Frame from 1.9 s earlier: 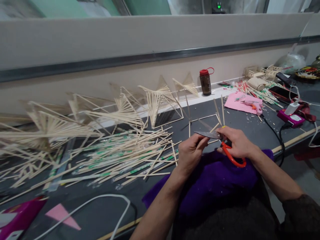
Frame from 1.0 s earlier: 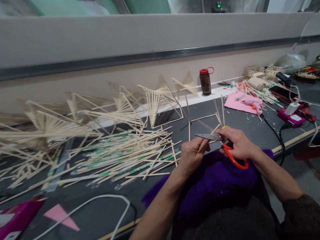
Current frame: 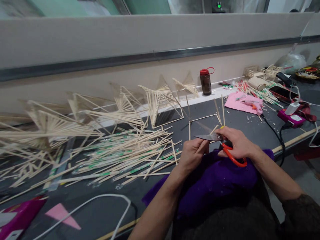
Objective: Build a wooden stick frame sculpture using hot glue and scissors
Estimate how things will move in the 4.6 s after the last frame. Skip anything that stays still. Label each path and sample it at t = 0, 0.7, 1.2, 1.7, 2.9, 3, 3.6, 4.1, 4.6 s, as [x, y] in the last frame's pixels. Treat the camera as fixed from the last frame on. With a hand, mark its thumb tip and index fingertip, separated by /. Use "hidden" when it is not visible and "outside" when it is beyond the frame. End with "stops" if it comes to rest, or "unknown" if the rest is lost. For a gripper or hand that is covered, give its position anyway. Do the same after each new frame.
scissors with red and yellow handles: [221, 140] [221, 142] [221, 141] [221, 141] [220, 141] [219, 142] [222, 144] [223, 147] [226, 145]
short wooden stick: [212, 133] [211, 134] [212, 134] [214, 133] [212, 135] [213, 135] [216, 138] [218, 142] [223, 138]
left hand: [208, 139]/[206, 154] [209, 140]/[206, 157] [207, 140]/[210, 145] [207, 140]/[211, 141] [207, 141]/[212, 143] [207, 141]/[211, 143] [212, 144]/[214, 148] [213, 147]/[215, 149] [219, 146]/[220, 146]
right hand: [217, 155]/[213, 135] [223, 149]/[215, 138] [222, 147]/[215, 137] [220, 148]/[216, 138] [217, 150]/[213, 137] [217, 150]/[214, 137] [220, 151]/[215, 138] [222, 152]/[216, 138] [226, 152]/[220, 140]

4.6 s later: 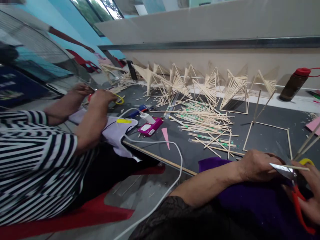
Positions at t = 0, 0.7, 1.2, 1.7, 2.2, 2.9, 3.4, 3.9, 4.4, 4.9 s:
scissors with red and yellow handles: [294, 177] [294, 172] [290, 172] [289, 172] [287, 171] [288, 171] [292, 171] [290, 171] [291, 171] [293, 175]
short wooden stick: [293, 167] [291, 160] [286, 159] [286, 159] [284, 157] [283, 159] [290, 160] [286, 158] stops
left hand: [283, 171]/[280, 170] [283, 167]/[282, 162] [281, 166]/[277, 167] [277, 165]/[275, 168] [275, 164]/[278, 166] [277, 165]/[275, 170] [285, 166]/[280, 166] stops
right hand: [286, 184]/[287, 166] [286, 179]/[288, 165] [282, 178]/[285, 163] [279, 177]/[284, 163] [278, 176]/[281, 161] [278, 180]/[284, 162] [279, 181]/[285, 160] [279, 181]/[282, 159] [279, 182]/[282, 159] [278, 186]/[284, 158]

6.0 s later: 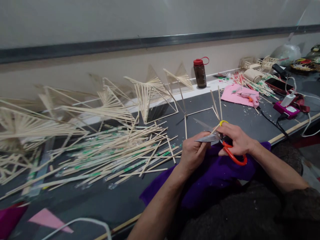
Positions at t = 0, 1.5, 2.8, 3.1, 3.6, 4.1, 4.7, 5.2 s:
left hand: [209, 137]/[213, 144] [209, 137]/[214, 141] [207, 138]/[212, 138] [209, 139]/[213, 141] [210, 139]/[211, 148] [211, 137]/[212, 144] [207, 142]/[213, 142] [211, 142]/[211, 151]

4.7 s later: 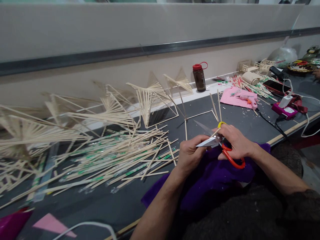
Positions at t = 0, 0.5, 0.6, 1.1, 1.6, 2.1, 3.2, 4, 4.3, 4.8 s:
left hand: [207, 144]/[212, 144] [210, 144]/[211, 153] [210, 145]/[211, 153] [211, 141]/[211, 149] [207, 141]/[212, 141] [207, 142]/[213, 141] [209, 138]/[208, 153] [207, 141]/[210, 142] [207, 143]/[211, 144] [207, 145]/[211, 149]
right hand: [217, 163]/[211, 136] [219, 163]/[211, 137] [219, 163]/[212, 139] [219, 155]/[214, 137] [217, 160]/[211, 134] [217, 162]/[214, 136] [218, 155]/[214, 138] [216, 160]/[214, 136] [217, 162]/[215, 137] [218, 163]/[214, 138]

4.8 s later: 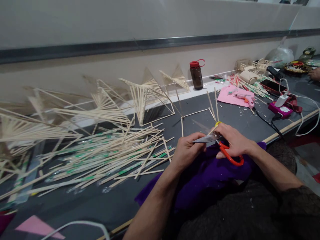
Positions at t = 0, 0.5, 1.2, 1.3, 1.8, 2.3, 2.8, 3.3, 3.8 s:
left hand: [203, 143]/[207, 147] [205, 139]/[206, 148] [208, 138]/[207, 143] [208, 138]/[208, 142] [203, 141]/[208, 142] [205, 144]/[207, 148] [207, 144]/[208, 150] [207, 139]/[205, 151] [205, 139]/[207, 143]
right hand: [215, 161]/[211, 137] [214, 159]/[211, 138] [214, 153]/[210, 134] [214, 152]/[210, 134] [214, 160]/[211, 134] [216, 162]/[210, 136] [216, 161]/[211, 137] [217, 156]/[211, 136] [213, 156]/[212, 134]

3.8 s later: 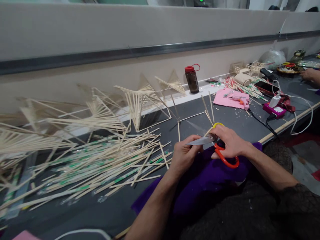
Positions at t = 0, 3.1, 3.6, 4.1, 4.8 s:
scissors with red and yellow handles: [214, 142] [228, 112] stops
short wooden stick: [206, 134] [206, 134] [201, 137] [202, 138] [203, 139]
right hand: [209, 159]/[207, 137] [209, 113]/[208, 109] [204, 136]/[199, 137] [207, 137]/[204, 140] [208, 139]/[206, 142]

